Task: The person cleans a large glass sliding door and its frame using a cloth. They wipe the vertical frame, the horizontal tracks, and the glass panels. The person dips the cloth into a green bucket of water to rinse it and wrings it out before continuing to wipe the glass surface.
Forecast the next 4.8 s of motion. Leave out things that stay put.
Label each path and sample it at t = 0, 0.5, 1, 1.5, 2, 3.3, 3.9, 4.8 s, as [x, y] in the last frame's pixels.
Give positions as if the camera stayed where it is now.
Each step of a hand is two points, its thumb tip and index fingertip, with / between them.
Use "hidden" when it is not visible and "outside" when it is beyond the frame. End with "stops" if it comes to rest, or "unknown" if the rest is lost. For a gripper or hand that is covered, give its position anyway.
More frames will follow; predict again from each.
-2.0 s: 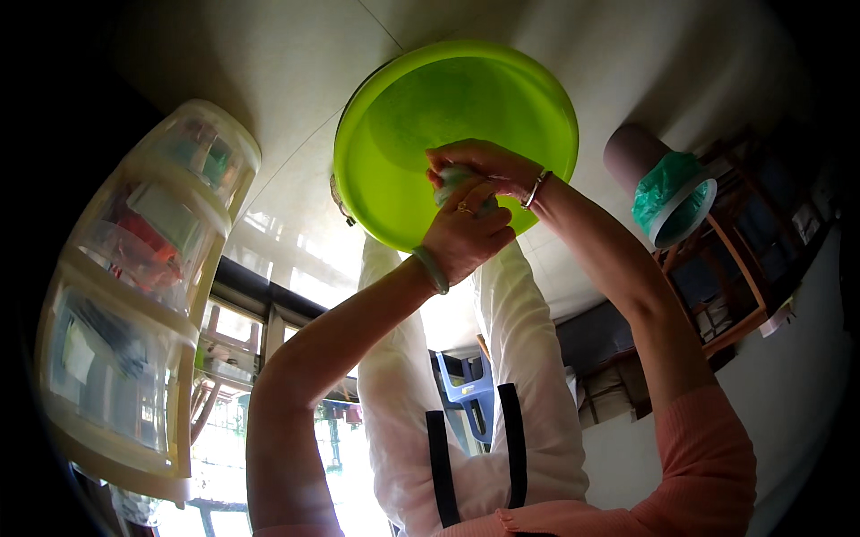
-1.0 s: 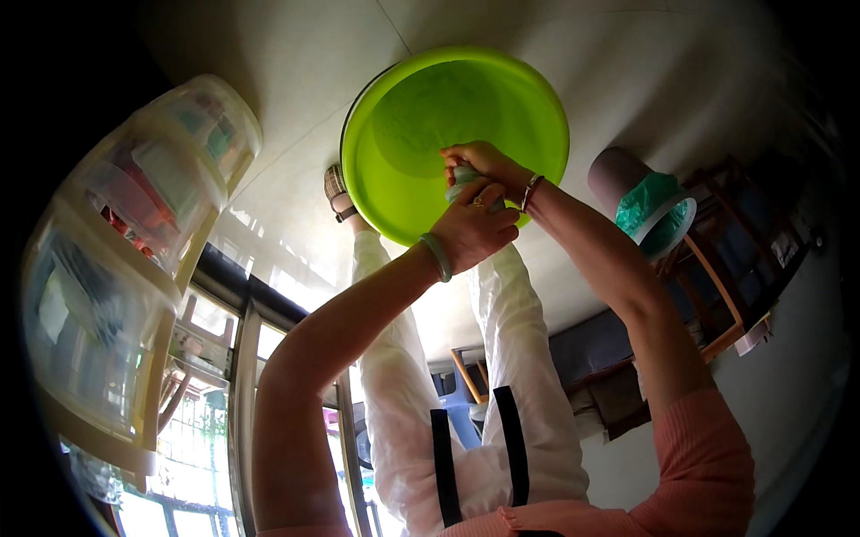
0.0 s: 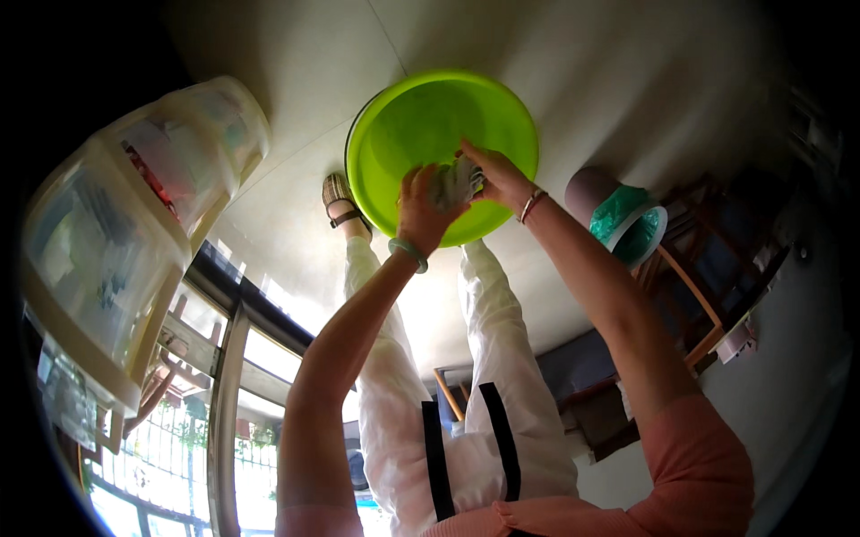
white cloth with green stripes: [457, 183] [468, 189] [424, 275] [330, 519] outside outside outside outside
left hand: [460, 197]/[436, 165] [448, 207]/[453, 192] [436, 299]/[406, 279] [361, 498]/[342, 482] outside outside outside outside
right hand: [463, 141]/[453, 154] [455, 187]/[460, 149] [466, 276]/[439, 258] outside outside outside outside outside

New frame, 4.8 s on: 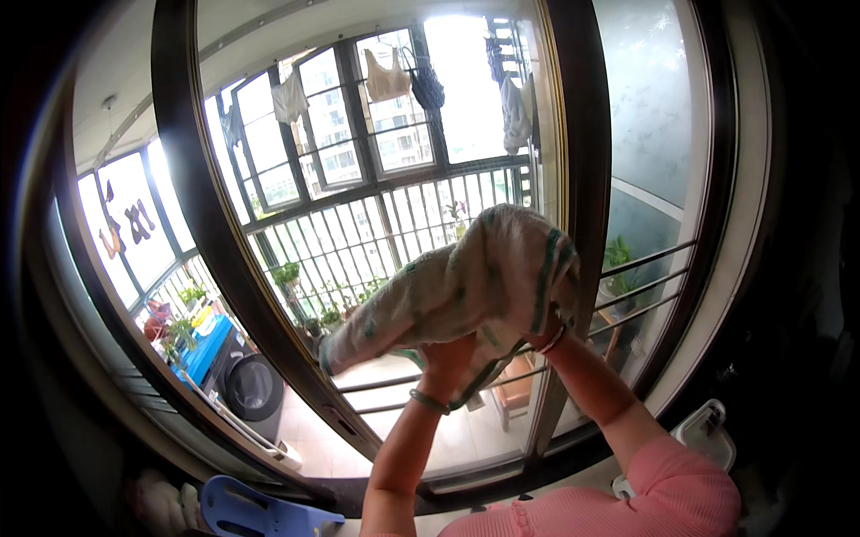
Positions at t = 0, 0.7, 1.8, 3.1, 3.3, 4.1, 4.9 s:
white cloth with green stripes: [470, 289] [470, 149] [509, 309] [513, 313] [504, 350] [423, 113] [471, 347]
left hand: [474, 313]/[463, 290] [455, 135]/[447, 114] [496, 339]/[498, 307] [509, 323]/[510, 300] [507, 380]/[506, 359] [438, 19]/[404, 4] [467, 360]/[462, 361]
right hand: [496, 285]/[495, 242] [496, 113]/[518, 72] [516, 305]/[532, 283] [539, 286]/[550, 274] [515, 329]/[534, 313] unknown

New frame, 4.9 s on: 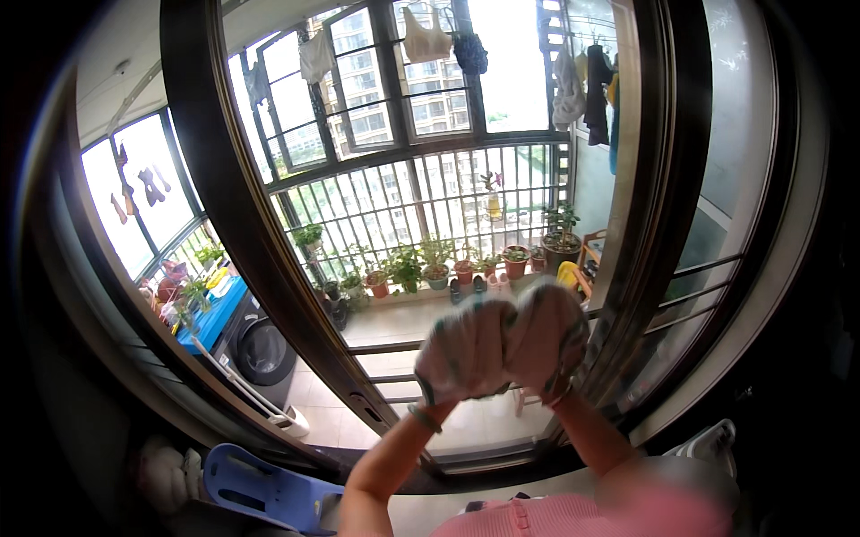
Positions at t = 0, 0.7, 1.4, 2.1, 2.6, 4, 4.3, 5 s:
white cloth with green stripes: [500, 342] [360, 60] [449, 397] [342, 114] [399, 214] [466, 352] [477, 248] [436, 118]
left hand: [493, 354]/[488, 354] outside [433, 372]/[429, 352] [314, 82]/[297, 30] [387, 271]/[403, 230] [446, 374]/[459, 358] [437, 278]/[447, 240] unknown
right hand: [513, 334]/[524, 307] outside [457, 347]/[459, 338] [345, 121]/[322, 58] [449, 254]/[403, 225] [500, 362]/[478, 361] [494, 250]/[468, 232] [578, 116]/[569, 82]

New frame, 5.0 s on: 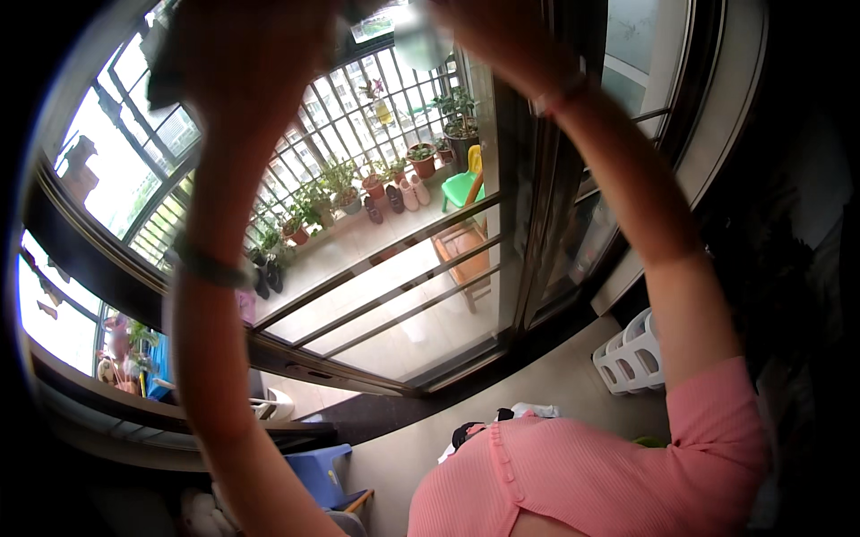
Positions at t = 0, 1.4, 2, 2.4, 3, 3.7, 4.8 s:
white cloth with green stripes: [262, 34] [161, 307] [368, 332] [213, 259] [338, 331] [255, 315] [290, 318]

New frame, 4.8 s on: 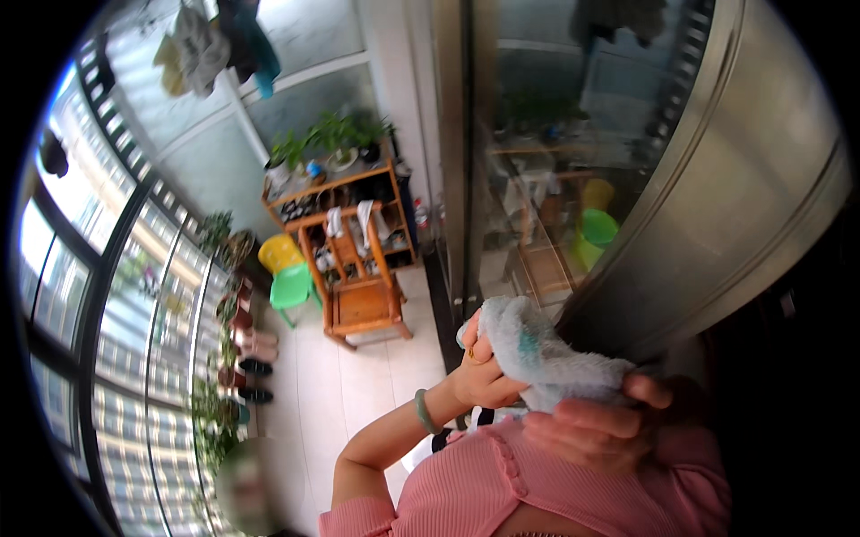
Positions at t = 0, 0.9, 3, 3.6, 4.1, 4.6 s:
white cloth with green stripes: [544, 356] [560, 244] [447, 119] [446, 109] [445, 99] [444, 91]
left hand: [521, 382]/[535, 364] [543, 269]/[557, 251] [478, 86]/[457, 34] [470, 84]/[445, 36] unknown
right hand: [561, 420]/[546, 419] [503, 292]/[500, 264] unknown

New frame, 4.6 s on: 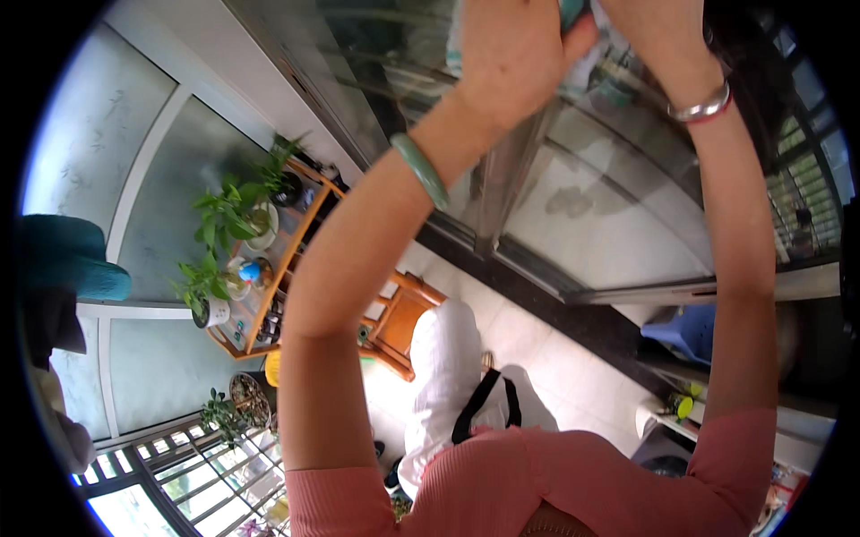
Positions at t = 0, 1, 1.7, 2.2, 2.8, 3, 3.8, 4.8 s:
white cloth with green stripes: [571, 40] outside outside hidden hidden hidden hidden hidden
left hand: [592, 17]/outside [563, 19]/outside outside unknown

